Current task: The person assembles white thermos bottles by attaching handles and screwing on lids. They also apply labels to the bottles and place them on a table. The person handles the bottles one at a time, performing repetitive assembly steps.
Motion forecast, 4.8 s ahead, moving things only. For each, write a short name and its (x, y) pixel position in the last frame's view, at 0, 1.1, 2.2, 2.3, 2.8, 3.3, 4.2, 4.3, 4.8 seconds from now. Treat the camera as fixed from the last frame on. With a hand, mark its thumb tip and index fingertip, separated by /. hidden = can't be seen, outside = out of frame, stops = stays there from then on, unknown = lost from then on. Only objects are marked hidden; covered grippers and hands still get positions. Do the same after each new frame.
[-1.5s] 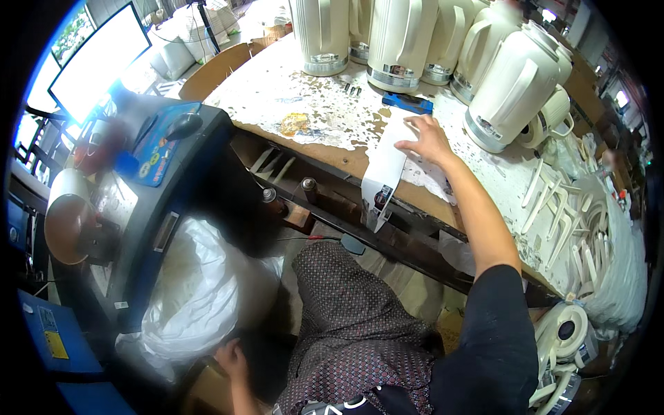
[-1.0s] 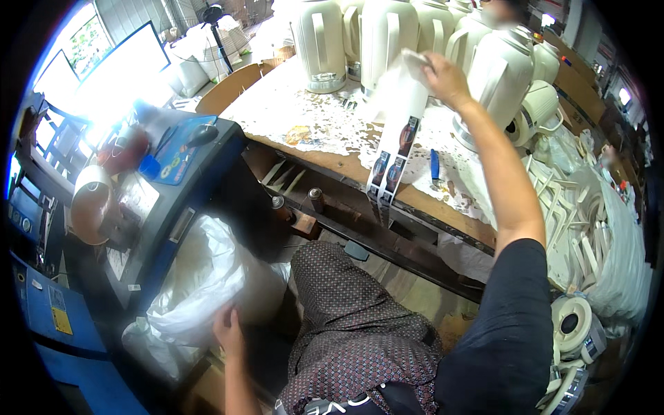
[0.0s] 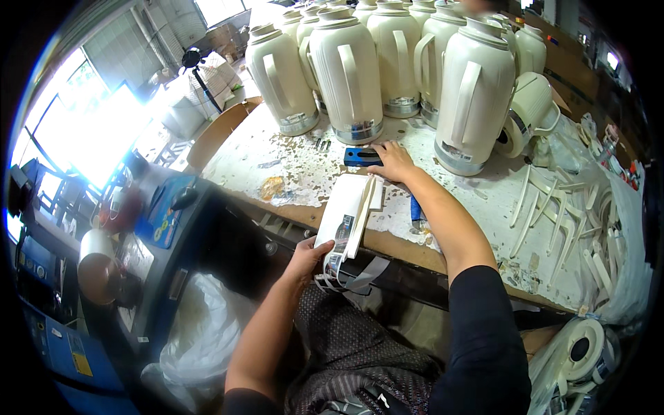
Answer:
strip of labels on white backing: (342, 223) (373, 200) (367, 205) stops
blue and black stapler-like tool: (364, 157) (386, 145) stops
white thermos shell: hidden hidden hidden outside outside outside (251, 367) (249, 370) (255, 365)
dark printed sticker label: hidden hidden (291, 325) (283, 330) (249, 352) (263, 357) (292, 366) (299, 382) (301, 390)
left hand: (332, 242)/(336, 241) (373, 181)/(361, 175) (318, 357)/(312, 343) (319, 371)/(313, 356) outside outside (312, 390)/(300, 375) (290, 405)/(282, 393) (287, 393)/(288, 399)
right hand: (368, 169)/(377, 152) (388, 159)/(392, 144) (302, 314)/(294, 314) (296, 325)/(291, 323) (263, 348)/(258, 347) (185, 380)/(174, 309) (305, 358)/(304, 354) (308, 371)/(308, 368) (309, 382)/(311, 380)

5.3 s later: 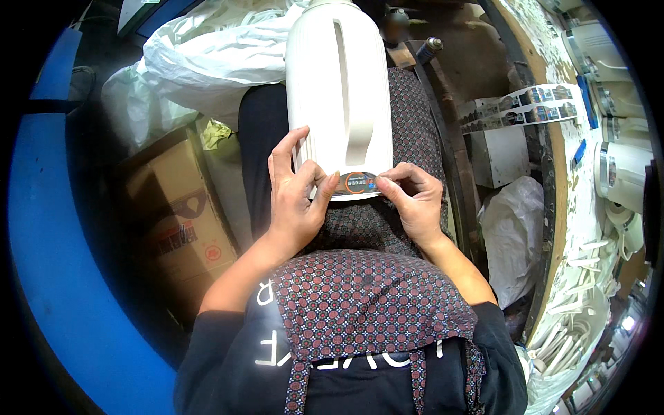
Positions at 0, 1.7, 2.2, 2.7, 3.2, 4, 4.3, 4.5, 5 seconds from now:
white thermos shell: (338, 102) (418, 379) hidden hidden hidden hidden (423, 234) (440, 221) (155, 137)
white plastic sprue scrap: hidden (204, 1) hidden hidden hidden (84, 51) (270, 70) (310, 84) (500, 185)
left hand: (337, 176)/(318, 183) (198, 49)/(239, 6) (250, 122)/outside (337, 106)/(412, 22) (317, 137)/(415, 19) unknown
right hand: (377, 182)/(380, 181) (374, 180)/(375, 164) (271, 153)/(312, 87) (361, 119)/(390, 113) (362, 183)/(387, 157) (586, 198)/(577, 158) (436, 183)/(426, 158) (396, 146)/(385, 129) (465, 136)/(456, 138)

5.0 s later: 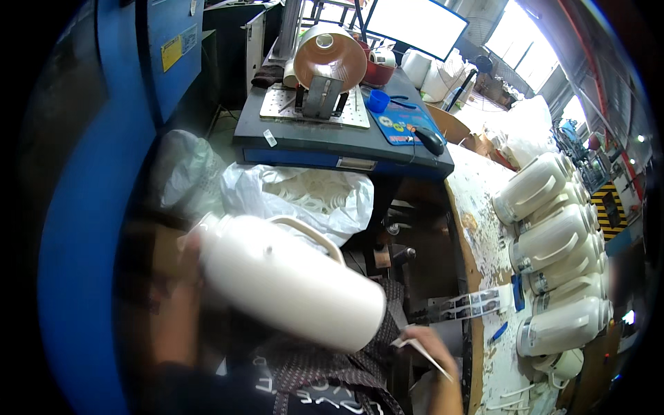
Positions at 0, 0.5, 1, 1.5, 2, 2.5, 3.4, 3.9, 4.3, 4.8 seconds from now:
white thermos shell: (290, 282) (298, 267) (334, 295) (375, 322) (372, 319) (334, 297) (446, 91) (328, 60) stops
white thermos shell: (330, 59) (330, 59) hidden hidden hidden hidden (314, 50) (212, 90) (195, 164) (326, 295)
white plastic ring: hidden hidden (381, 306) (375, 322) (370, 330) (330, 292) hidden hidden hidden hidden
left hand: (211, 236)/(225, 230) (291, 291)/(277, 279) (332, 331)/(331, 302) (374, 349)/(379, 270) (369, 343)/(371, 318) (326, 327)/(310, 236) (292, 65)/(285, 47) (199, 159)/(202, 148) (183, 240)/(173, 231) (225, 224)/(246, 205)
right hand: (408, 325)/(402, 326) (342, 186)/(342, 179) (378, 307)/(383, 305) (380, 340)/(378, 330) (377, 339)/(374, 329) (326, 334)/(322, 316) (452, 153)/(446, 145) (357, 71)/(356, 59) (344, 102)/(360, 76) (369, 311)/(372, 294)

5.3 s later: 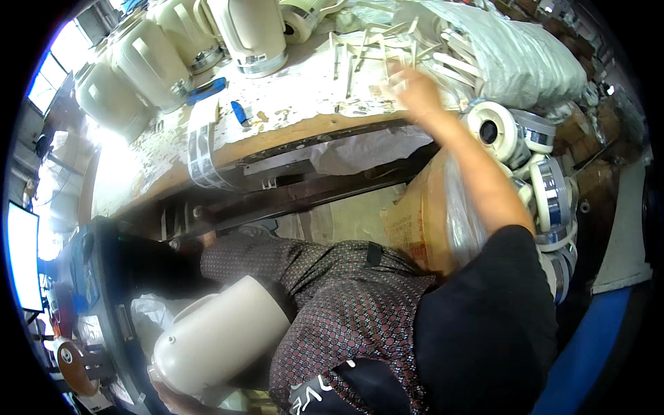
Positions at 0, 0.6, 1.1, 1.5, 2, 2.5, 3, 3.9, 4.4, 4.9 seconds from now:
white thermos shell: (221, 337) (216, 343) (237, 371) (212, 355) (201, 389) (196, 371) (221, 336) (215, 346) (217, 367) (232, 337)
round thermos base with chrome band: (492, 133) (293, 164) (237, 284) (183, 304) (200, 300) (172, 317) (274, 286) hidden hidden hidden
white U-shaped carry handle: hidden hidden hidden hidden hidden hidden hidden (179, 158) (158, 312) (166, 328)
left hand: (151, 382)/(152, 368) (177, 408)/(177, 389) outside (236, 411)/(225, 392) outside outside outside (211, 358)/(207, 368) (240, 367)/(231, 381) (212, 358)/(199, 360)
right hand: (382, 95)/(388, 78) (312, 135)/(308, 110) (225, 276)/(219, 269) (229, 319)/(175, 294) (207, 304)/(198, 288) (219, 333)/(170, 303) (225, 277)/(233, 274) (242, 185)/(241, 189) (188, 307)/(189, 308) (191, 307)/(189, 302)

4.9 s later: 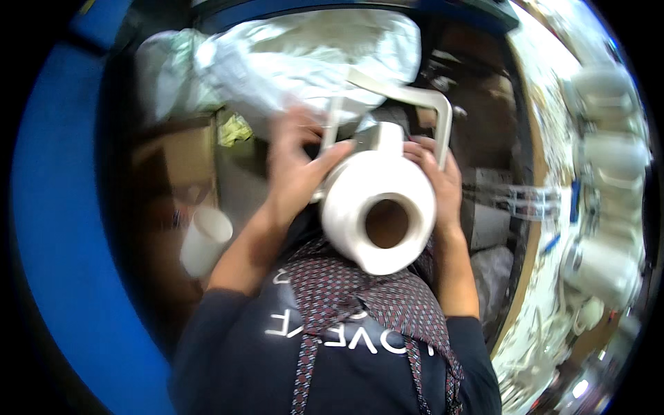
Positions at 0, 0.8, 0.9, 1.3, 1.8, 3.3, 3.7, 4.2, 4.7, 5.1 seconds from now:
white thermos shell: (378, 207) (331, 271) (339, 279) (360, 317) (381, 314) (630, 230) (620, 237) stops
white thermos shell: (205, 241) (205, 241) (205, 241) (205, 241) (205, 241) (205, 241) (205, 241) (205, 241) (205, 241) (187, 227)
dark printed sticker label: hidden hidden hidden hidden hidden hidden (552, 207) (522, 204) (477, 200) (415, 161)
white U-shaped carry handle: (396, 91) (405, 120) (400, 129) (424, 130) (488, 193) hidden hidden hidden hidden hidden
left hand: (349, 171)/(330, 125) (369, 153)/(377, 141) (372, 154)/(377, 152) (377, 164)/(388, 176) (405, 154)/(408, 164) (295, 145)/(309, 135) (297, 154)/(306, 137) (292, 154)/(301, 142) (244, 210)/(226, 190) (198, 192)/(184, 193)
right hand: (428, 156)/(424, 141) (434, 257)/(418, 218) (432, 267)/(419, 231) (447, 275)/(431, 249) (424, 261)/(460, 223) (627, 210)/(624, 214) (550, 203)/(562, 203) (541, 186)/(545, 185) (497, 205)/(499, 199) (439, 170)/(434, 142)

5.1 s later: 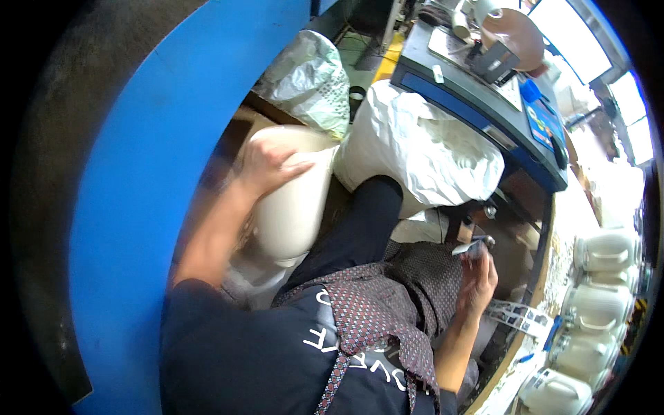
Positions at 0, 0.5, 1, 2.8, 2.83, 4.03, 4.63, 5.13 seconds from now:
white thermos shell: (290, 195) (489, 230) (457, 245) (487, 270) (493, 278) (499, 310) (428, 255) (421, 248)
dark printed sticker label: (470, 247) (494, 274) (430, 292) hidden hidden hidden hidden hidden
white plastic sprue scrap: hidden (520, 147) hidden (496, 215) (501, 229) (485, 305) (603, 207) hidden
left hand: (309, 178)/(291, 170) (416, 263)/(457, 260) (408, 293)/(411, 279) (483, 233)/(518, 177) (487, 252)/(528, 191) (458, 294)/(536, 252) (416, 273)/(427, 256) (409, 267)/(403, 254)
right hand: (485, 257)/(485, 240) (461, 291)/(505, 288) (445, 302)/(448, 301) (516, 248)/(514, 234) (524, 232)/(524, 221) (473, 304)/(486, 296) (596, 199)/(604, 198) (468, 184)/(470, 183)

